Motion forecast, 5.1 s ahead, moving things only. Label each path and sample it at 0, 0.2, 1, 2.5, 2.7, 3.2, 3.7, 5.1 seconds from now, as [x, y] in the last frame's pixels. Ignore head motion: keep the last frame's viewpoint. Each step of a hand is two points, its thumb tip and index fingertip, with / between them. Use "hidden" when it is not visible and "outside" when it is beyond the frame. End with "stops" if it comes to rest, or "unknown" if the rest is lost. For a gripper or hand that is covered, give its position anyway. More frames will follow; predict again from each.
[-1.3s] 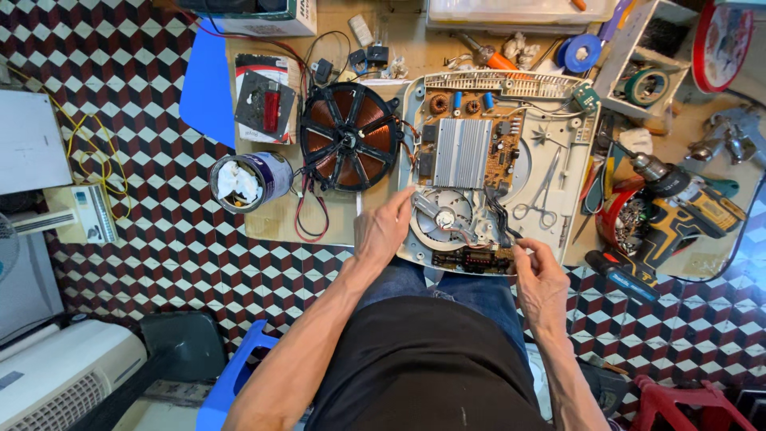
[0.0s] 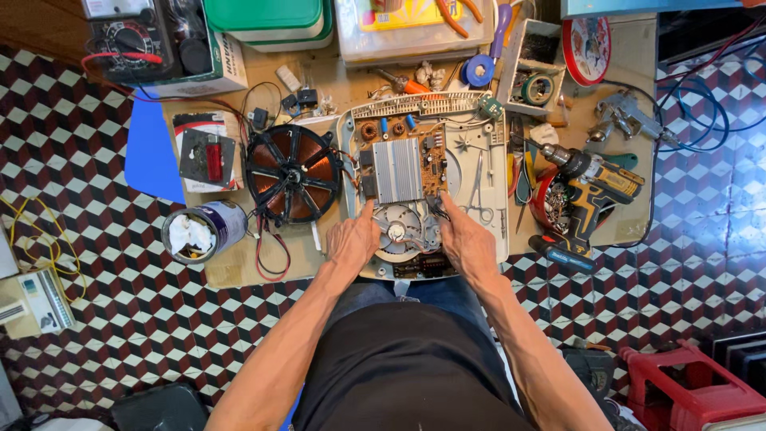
metal air spray gun: [625, 116] [625, 116] [625, 116] [625, 116] [625, 116] [625, 116] [625, 116] [738, 101]
crumpled white tissue: hidden hidden hidden hidden hidden hidden [393, 221] [437, 275]
left hand: [373, 226]/[368, 205] [373, 225]/[370, 203] [372, 222]/[372, 200] [406, 199]/[388, 161] [412, 204]/[402, 161] [413, 185]/[405, 174] [400, 184]/[407, 194] [428, 250]/[435, 247]
right hand: [443, 223]/[446, 195] [441, 220]/[445, 195] [440, 227]/[448, 199] [440, 224]/[448, 200] [440, 221]/[446, 199] [455, 223]/[461, 201] [604, 234]/[596, 228] [709, 157]/[700, 124]

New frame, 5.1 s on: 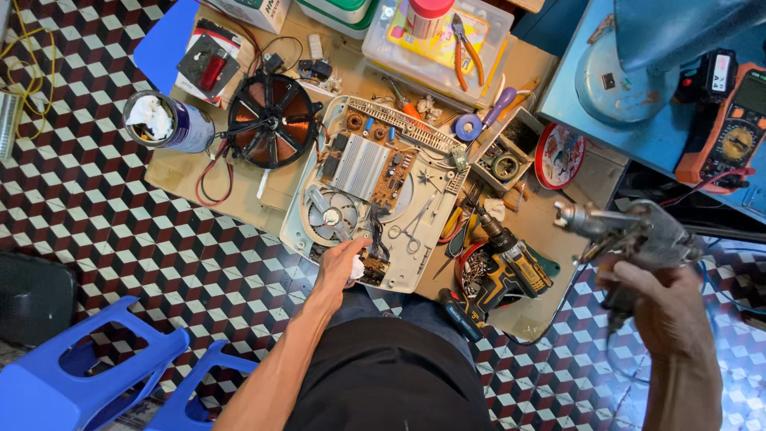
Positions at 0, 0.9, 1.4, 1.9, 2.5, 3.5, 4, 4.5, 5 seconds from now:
metal air spray gun: [640, 233] [471, 132] [427, 180] [393, 197] [434, 221] [388, 137] [466, 164] [487, 258] [583, 244]
crumpled white tissue: [357, 268] [331, 249] [329, 244] [337, 239] [329, 235] [323, 236] [317, 229] [323, 229] [346, 294]
left hand: [361, 241]/[369, 245] [333, 220]/[345, 225] [332, 214]/[344, 221] [335, 214]/[342, 214] [330, 208]/[336, 208] [325, 209]/[333, 208] [324, 200]/[331, 203] [335, 205]/[342, 211] [349, 265]/[357, 260]
right hand: [603, 266]/[611, 243] [460, 156]/[458, 169] [419, 192]/[437, 201] [387, 211]/[397, 214] [430, 233]/[436, 243] [372, 144]/[384, 140] [451, 177]/[460, 180] [475, 271]/[474, 291] [588, 244]/[582, 257]

